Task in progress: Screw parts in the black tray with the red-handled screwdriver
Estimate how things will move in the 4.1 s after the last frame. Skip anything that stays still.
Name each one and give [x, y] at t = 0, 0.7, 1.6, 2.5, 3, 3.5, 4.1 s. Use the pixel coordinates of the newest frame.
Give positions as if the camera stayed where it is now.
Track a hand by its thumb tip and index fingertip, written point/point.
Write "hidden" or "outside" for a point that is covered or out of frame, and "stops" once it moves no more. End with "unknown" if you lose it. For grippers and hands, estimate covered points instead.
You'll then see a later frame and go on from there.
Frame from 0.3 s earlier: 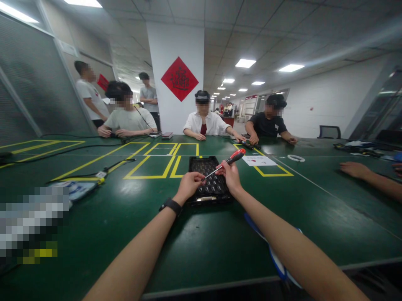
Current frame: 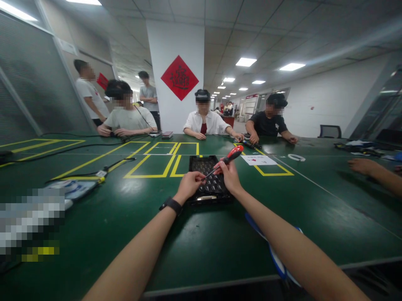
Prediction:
left hand: [205, 182]/[206, 179] [207, 175]/[210, 188] [207, 175]/[211, 191] [213, 191]/[210, 192] stops

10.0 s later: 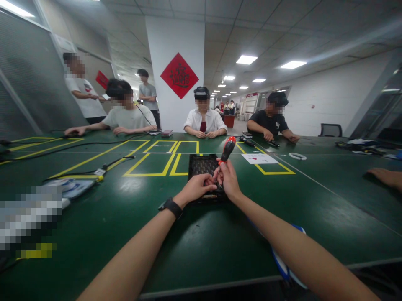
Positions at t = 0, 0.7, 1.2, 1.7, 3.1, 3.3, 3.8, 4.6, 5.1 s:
red and black handled screwdriver: [223, 160] [223, 160] [228, 160] [222, 170] [231, 167] [231, 167] [230, 167] [229, 161] [228, 163]
left hand: [217, 187]/[214, 186] [216, 188]/[212, 188] [208, 177]/[213, 176] [191, 177]/[194, 171] [203, 179]/[204, 176] [202, 179]/[204, 176] [202, 180]/[205, 176] [202, 180]/[207, 176] [205, 183]/[211, 174]
right hand: [224, 164]/[219, 161] [224, 164]/[218, 161] [225, 163]/[223, 162] [215, 173]/[214, 168] [231, 163]/[228, 167] [231, 163]/[227, 167] [228, 164]/[225, 169] [225, 161]/[222, 162] [223, 163]/[221, 167]

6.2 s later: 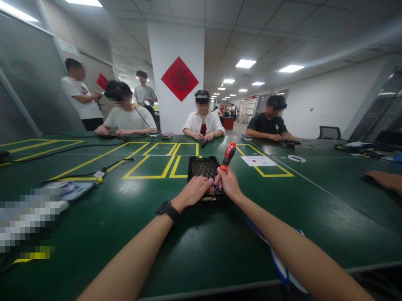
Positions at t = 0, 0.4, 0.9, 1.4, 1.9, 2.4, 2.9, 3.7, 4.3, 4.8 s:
red and black handled screwdriver: [225, 166] [224, 166] [226, 166] [231, 166] [237, 170] [237, 171] [227, 165] [214, 164] stops
left hand: [212, 180]/[214, 195] [213, 181]/[214, 195] [213, 180]/[214, 196] [214, 182]/[214, 195] [213, 182]/[213, 191] [211, 181]/[211, 191] [217, 191]/[214, 189] [212, 189]/[214, 188] stops
right hand: [220, 168]/[219, 172] [219, 169]/[219, 174] [221, 168]/[221, 172] [226, 167]/[225, 171] [231, 169]/[232, 172] [231, 171]/[231, 173] [222, 166]/[221, 170] [216, 170]/[210, 173] stops

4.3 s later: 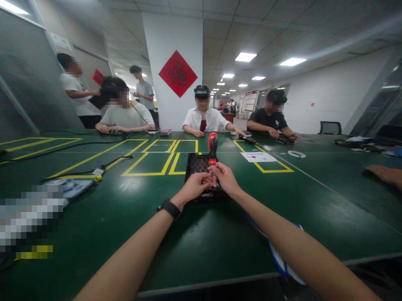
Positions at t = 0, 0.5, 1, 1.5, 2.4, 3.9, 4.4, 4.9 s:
right hand: [215, 167]/[210, 170] [214, 167]/[209, 170] [217, 165]/[214, 158] stops

